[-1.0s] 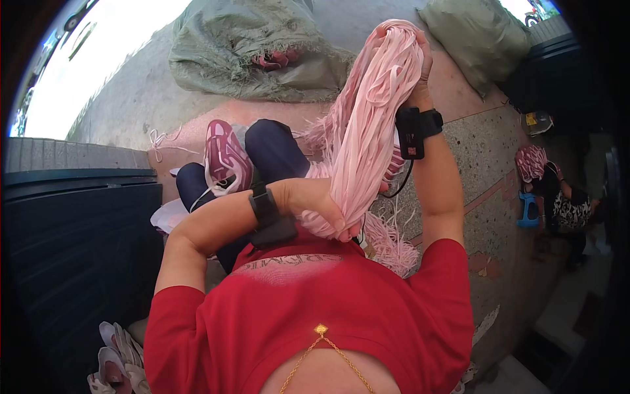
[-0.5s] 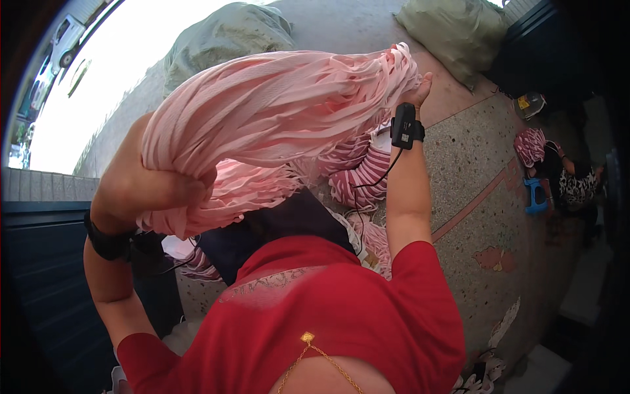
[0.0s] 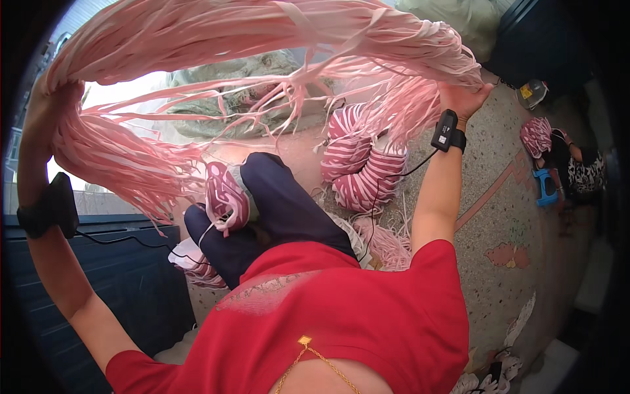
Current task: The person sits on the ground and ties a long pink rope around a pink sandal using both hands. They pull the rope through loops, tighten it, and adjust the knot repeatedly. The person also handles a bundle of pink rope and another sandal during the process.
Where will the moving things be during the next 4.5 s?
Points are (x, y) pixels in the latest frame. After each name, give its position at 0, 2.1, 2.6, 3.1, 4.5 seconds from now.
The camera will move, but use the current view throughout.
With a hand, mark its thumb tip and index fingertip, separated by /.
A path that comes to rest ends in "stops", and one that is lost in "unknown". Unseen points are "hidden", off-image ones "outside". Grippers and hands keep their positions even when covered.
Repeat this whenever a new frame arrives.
bundle of pink shoelaces: (246, 30) (256, 39) (229, 90) (243, 150) (344, 83)
right hand: (491, 83)/(470, 57) (367, 102)/(379, 93) (456, 138)/(458, 140) (428, 169)/(426, 175) (308, 117)/(322, 93)

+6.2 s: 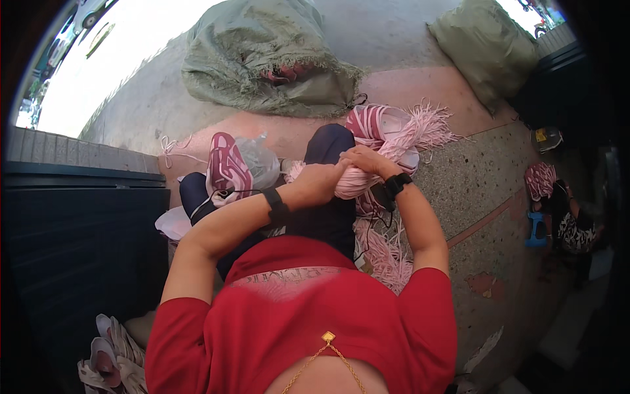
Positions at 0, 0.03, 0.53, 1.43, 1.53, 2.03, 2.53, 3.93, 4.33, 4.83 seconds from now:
bundle of pink shoelaces: (358, 177) (356, 177) (356, 170) (342, 163) (337, 162) (341, 186) (310, 174) stops
left hand: (333, 187)/(348, 161) (330, 187)/(344, 161) (332, 200)/(328, 171) (334, 188)/(332, 167) (331, 193)/(332, 169) (201, 197)/(197, 189) (133, 216)/(129, 209) (221, 186)/(219, 186) (262, 177)/(262, 174) (269, 174)/(267, 170)
right hand: (344, 158)/(342, 157) (346, 159)/(347, 160) (335, 214)/(329, 167) (332, 196)/(339, 156) (335, 192)/(338, 159) (352, 191)/(345, 170) (238, 178)/(248, 166) (259, 159)/(260, 153) (282, 167)/(282, 165) (276, 156)/(276, 153)

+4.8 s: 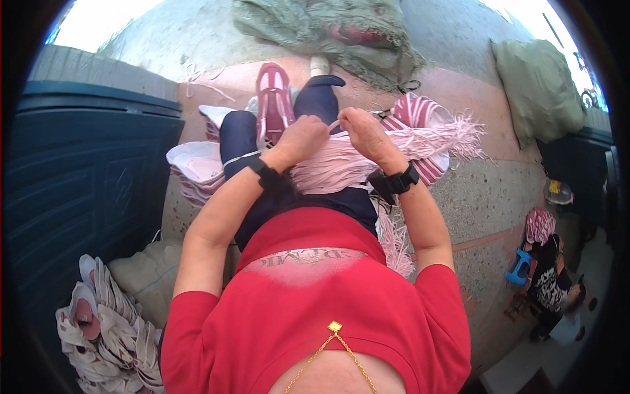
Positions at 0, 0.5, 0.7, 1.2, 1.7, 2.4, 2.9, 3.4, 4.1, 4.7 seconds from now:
pink and white shoe upper: (275, 103) (275, 103) (275, 103) (275, 103) (276, 112) (277, 111) (277, 117) (278, 118) (283, 115) (283, 115)
single pink shoelace: (334, 125) (331, 118) (322, 123) (265, 140) (286, 104) (285, 108) (273, 95) (270, 92) (251, 94) (231, 88)
left hand: (325, 137)/(323, 133) (237, 133)/(239, 145) (221, 128)/(223, 137) (259, 132)/(263, 134) (268, 123)/(265, 117) (281, 141)/(283, 133) (266, 104)/(266, 98) (265, 98)/(263, 84) (64, 161)/(66, 158) (46, 215)/(47, 212)
right hand: (343, 123)/(344, 119) (414, 116)/(414, 114) (407, 128)/(406, 123) (268, 133)/(270, 149) (288, 96)/(289, 100) (287, 89)/(290, 92) (278, 97)/(279, 101) (275, 94)/(277, 93) (360, 112)/(360, 110) (566, 161)/(568, 155)

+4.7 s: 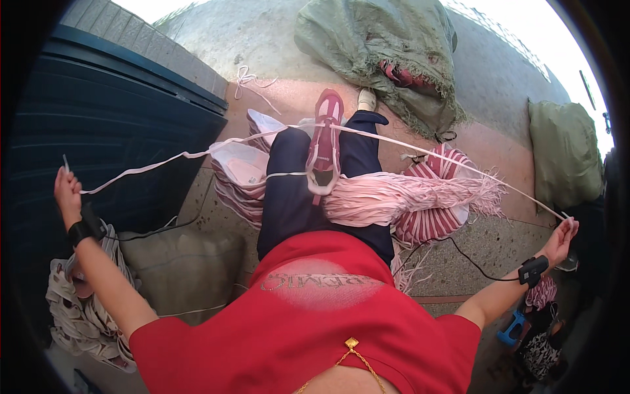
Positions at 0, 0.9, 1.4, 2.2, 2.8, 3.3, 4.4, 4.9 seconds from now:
pink and white shoe upper: (324, 144) (322, 148) (323, 146) (321, 145) (326, 150) (328, 144) (307, 134) (313, 137)
single pink shoelace: (325, 125) (342, 128) (339, 125) (331, 125) (338, 128) (340, 126) (454, 194) (445, 226)
left hand: (63, 168)/(66, 165) (332, 131)/(330, 132) (335, 120)/(337, 123) (316, 115)/(317, 106) (332, 131)/(327, 129) (331, 131)/(328, 130) (331, 107)/(334, 103) (328, 104)/(330, 102)
right hand: (570, 231)/(572, 226) (358, 142)/(354, 146) (348, 128)/(349, 133) (334, 134)/(341, 131) (341, 138)/(339, 128) (339, 136)/(337, 129) (519, 225)/(511, 213) (525, 327)/(527, 321)

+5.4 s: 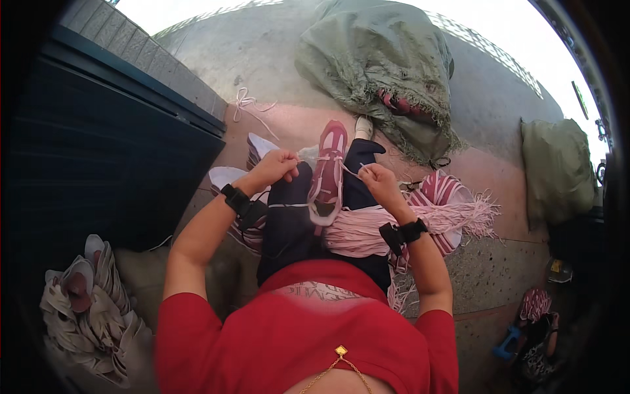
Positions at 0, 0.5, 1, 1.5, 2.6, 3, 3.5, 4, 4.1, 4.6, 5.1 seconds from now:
single pink shoelace: (332, 160) (330, 155) (338, 163) (338, 161) (338, 160) (326, 157) (322, 156) (352, 171) (345, 172) (336, 176) (375, 180)
left hand: (301, 163)/(302, 164) (314, 154)/(314, 153) (342, 150)/(339, 148) (322, 151)/(321, 154) (327, 160)/(319, 152) (321, 163)/(318, 158) (320, 160)/(321, 156) (353, 199)/(355, 194) (368, 241)/(369, 238) (333, 182)/(334, 185) (327, 173)/(329, 177)
right hand: (368, 172)/(368, 169) (344, 143)/(348, 148) (331, 173)/(340, 179) (367, 155)/(374, 150) (362, 153)/(368, 154) (327, 160)/(326, 161) (327, 161)/(329, 162) (372, 188)/(369, 196) (382, 173)/(373, 179) (340, 179)/(331, 175) (339, 182)/(334, 185)

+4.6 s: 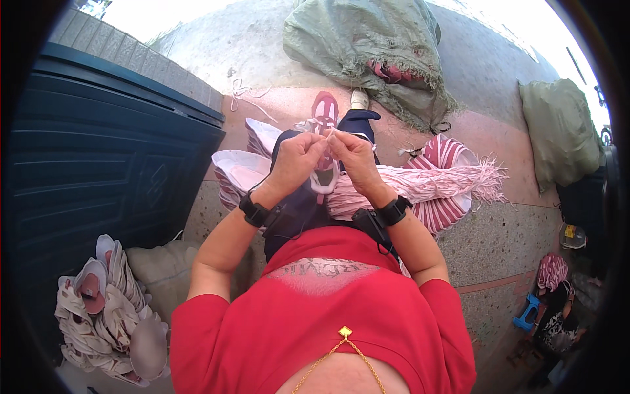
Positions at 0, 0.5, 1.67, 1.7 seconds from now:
single pink shoelace: (329, 135) (371, 140) (348, 133) (349, 133)
left hand: (326, 141)/(328, 145) (321, 137)/(325, 141) (311, 119)/(313, 114) (311, 120)/(313, 114)
right hand: (333, 138)/(324, 136) (334, 143)/(329, 147) (331, 151)/(325, 157) (332, 151)/(325, 157)

